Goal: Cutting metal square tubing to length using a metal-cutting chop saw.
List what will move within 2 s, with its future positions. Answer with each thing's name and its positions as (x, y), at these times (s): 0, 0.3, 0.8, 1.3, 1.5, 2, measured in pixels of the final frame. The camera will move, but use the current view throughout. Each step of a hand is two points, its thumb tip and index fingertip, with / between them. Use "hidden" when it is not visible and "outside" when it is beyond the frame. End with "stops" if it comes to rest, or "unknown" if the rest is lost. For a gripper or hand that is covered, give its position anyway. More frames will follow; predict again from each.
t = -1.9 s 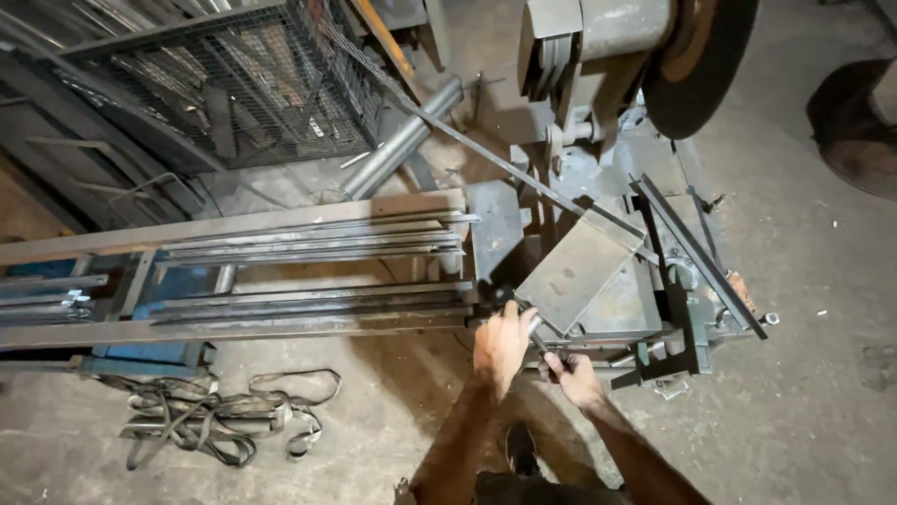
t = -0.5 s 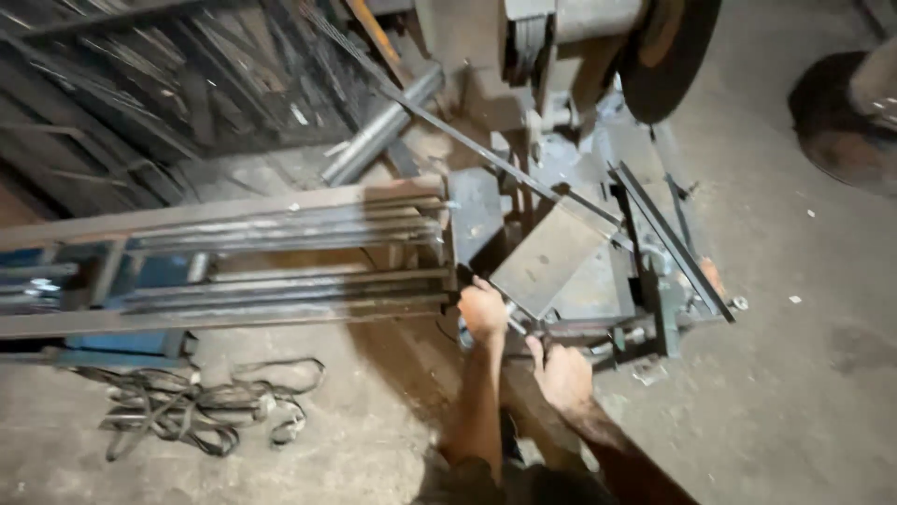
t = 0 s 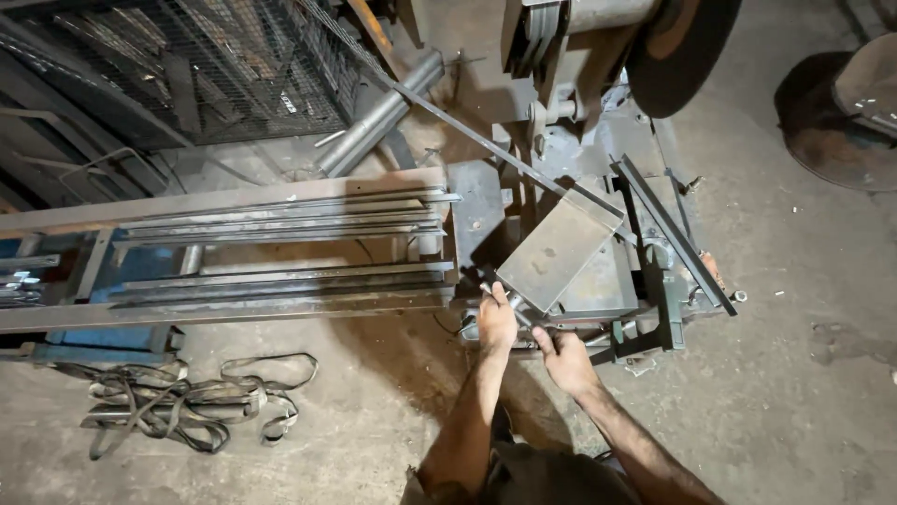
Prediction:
left hand: (494, 283)/(496, 286) (500, 287)/(506, 297) (525, 320)/(507, 285) (501, 288)/(515, 306) (499, 293)/(515, 310) (489, 294)/(519, 312)
right hand: (537, 330)/(545, 352) (529, 316)/(532, 340) (556, 325)/(559, 359) (629, 418)/(626, 437) (643, 434)/(650, 449) (642, 443)/(651, 453)

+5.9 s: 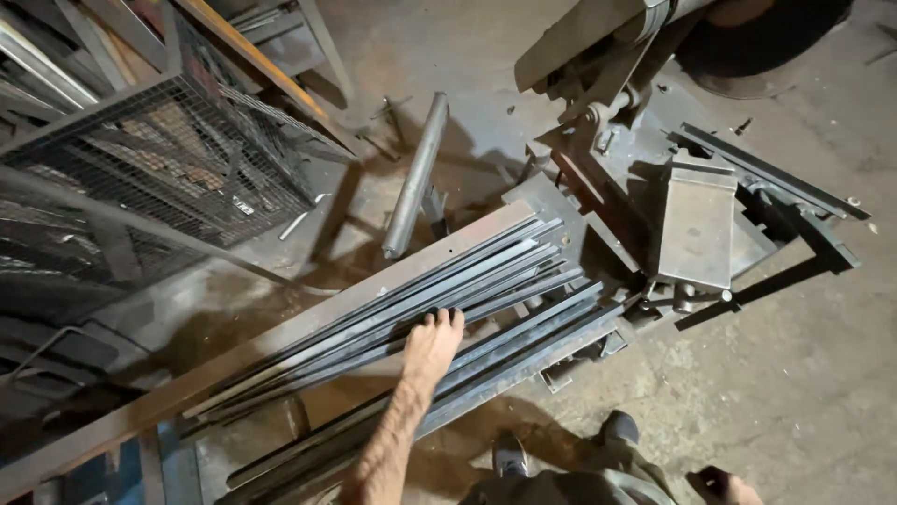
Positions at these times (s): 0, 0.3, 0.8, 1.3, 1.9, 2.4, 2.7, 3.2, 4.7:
thin steel bar: hidden hidden hidden (445, 373) (457, 375) (529, 299) (557, 192) (566, 152) (567, 156)
left hand: (449, 332)/(452, 314) (446, 335)/(450, 311) (457, 346)/(450, 339) (483, 392)/(470, 385) (470, 396)/(468, 376) (558, 305)/(547, 281) (627, 191)/(615, 181) (596, 156)/(593, 151) (467, 408)/(454, 385)
right hand: (688, 480)/(697, 482) (679, 466)/(686, 469) (671, 480)/(679, 486) (701, 491)/(709, 497) (761, 468)/(767, 473) (793, 437)/(798, 439) (830, 445)/(837, 456) outside (644, 364)/(642, 344)

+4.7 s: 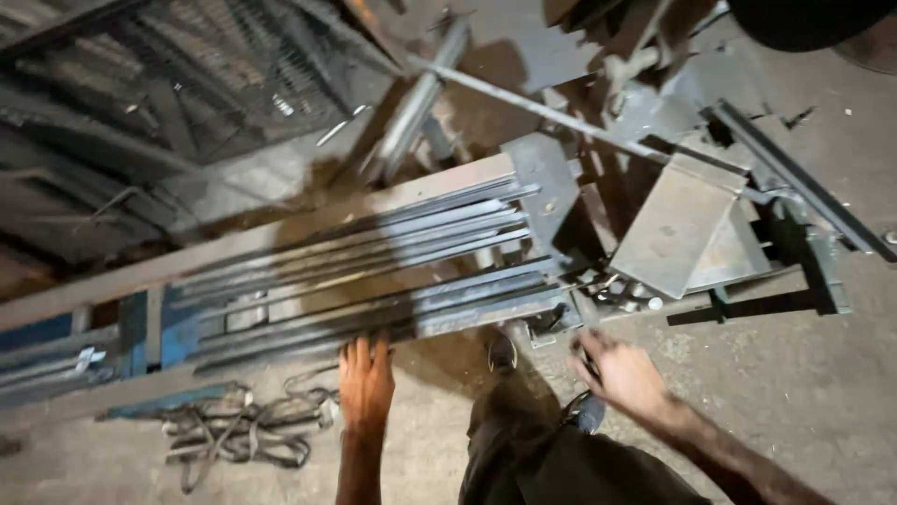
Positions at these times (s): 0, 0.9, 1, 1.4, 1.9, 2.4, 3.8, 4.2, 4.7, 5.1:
bunch of steel bars: (378, 323) (380, 322) (380, 323) (377, 323) (365, 309) (375, 299) (386, 286) stops
dark steel bars: hidden hidden hidden hidden hidden (355, 278) (342, 247) (338, 227) (324, 227) (326, 232)
left hand: (391, 353)/(383, 331) (399, 338)/(385, 318) (400, 339)/(386, 319) (396, 345)/(385, 321) (378, 307)/(366, 298) (380, 291)/(374, 284) (359, 262)/(363, 249) (368, 219)/(376, 209) (370, 218)/(372, 208) (368, 223)/(376, 216)
right hand: (573, 360)/(584, 340) (555, 281)/(565, 286) (557, 282)/(565, 288) (558, 293)/(580, 297) (555, 257)/(583, 254) (539, 237)/(565, 232) (556, 349)/(577, 341) (555, 351)/(575, 340) (557, 361)/(578, 348) (555, 363)/(573, 348)

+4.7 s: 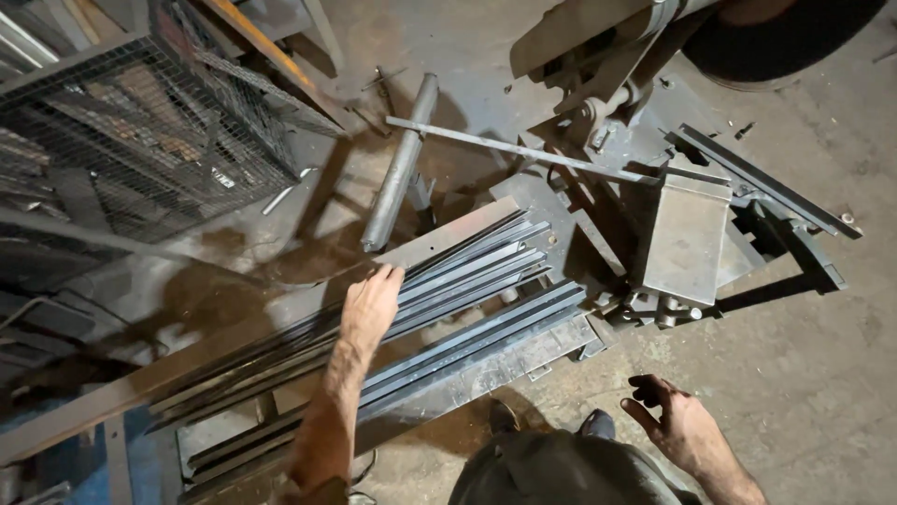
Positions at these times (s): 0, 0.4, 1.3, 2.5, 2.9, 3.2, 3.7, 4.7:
steel vise T-handle: (669, 310) (669, 310) hidden hidden hidden hidden (625, 326) (619, 320)
thin steel bar: (561, 160) (561, 160) hidden (539, 160) (540, 163) (541, 164) (543, 158) (549, 152)
left hand: (399, 290)/(399, 279) (401, 295)/(409, 287) (442, 317)/(427, 266) (708, 204)/(713, 199) (710, 200)/(714, 195) (712, 198)/(714, 195) (714, 198)/(716, 194) (723, 196)/(722, 193)
right hand: (626, 404)/(637, 385) (624, 406)/(632, 387) (624, 411)/(625, 389) (844, 383)/(836, 373) (717, 349)/(706, 339) (660, 332)/(669, 324) (630, 327)/(636, 325) (650, 318)/(638, 339)

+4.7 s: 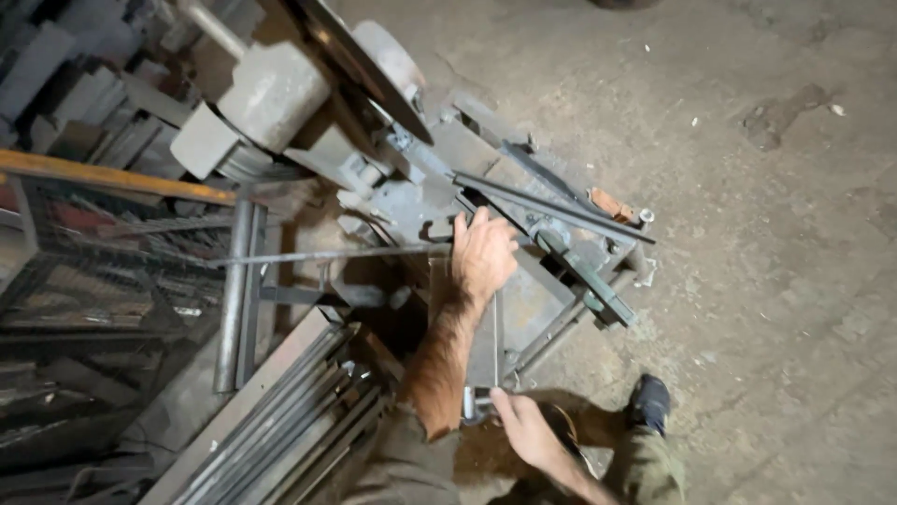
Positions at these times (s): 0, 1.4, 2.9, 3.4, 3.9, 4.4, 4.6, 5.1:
steel vise T-handle: (474, 404) (478, 411) (479, 412) (474, 407) (474, 407) (474, 411) (480, 416) (509, 425)
thin steel bar: (362, 252) (364, 258) (366, 265) (367, 262) (363, 260) (370, 272) stops
left hand: (511, 250)/(511, 246) (514, 251)/(515, 246) (514, 253)/(514, 248) (516, 252)/(516, 247) (514, 254)/(513, 246) (461, 366)/(469, 368) (462, 385)/(478, 415) (512, 392)/(518, 422)
right hand: (494, 399)/(495, 421) (481, 410)/(508, 419) (498, 405)/(490, 414) (515, 416)/(515, 413) (492, 414)/(490, 415) (493, 413)/(491, 416) (488, 413)/(484, 408) (503, 428)/(498, 413)

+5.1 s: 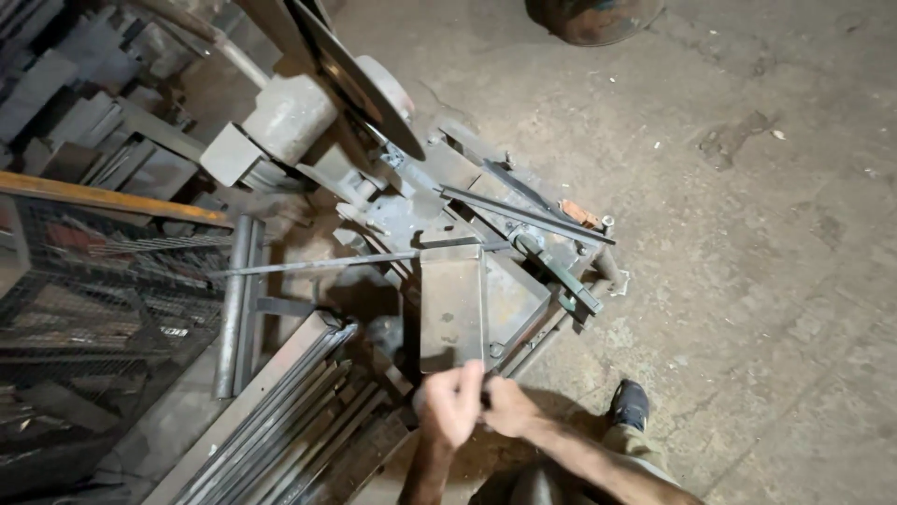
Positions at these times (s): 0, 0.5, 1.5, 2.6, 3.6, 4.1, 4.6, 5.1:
steel vise T-handle: (479, 398) (462, 387) (466, 381) (461, 399) (461, 406) (456, 394) (454, 418) (430, 393)
thin steel bar: (357, 260) (357, 260) (357, 260) (355, 269) (352, 274) (349, 270) (353, 279) (351, 281)
left hand: (481, 361)/(487, 390) (537, 362)/(522, 376) (405, 390)/(391, 393) (429, 389)/(440, 380) (435, 384)/(449, 371) (435, 387)/(451, 371) (467, 404)/(437, 409) (432, 385)/(425, 389)
right hand: (475, 406)/(471, 393) (587, 401)/(588, 396) (499, 392)/(502, 380) (506, 245)/(501, 236) (502, 254)/(496, 240) stops

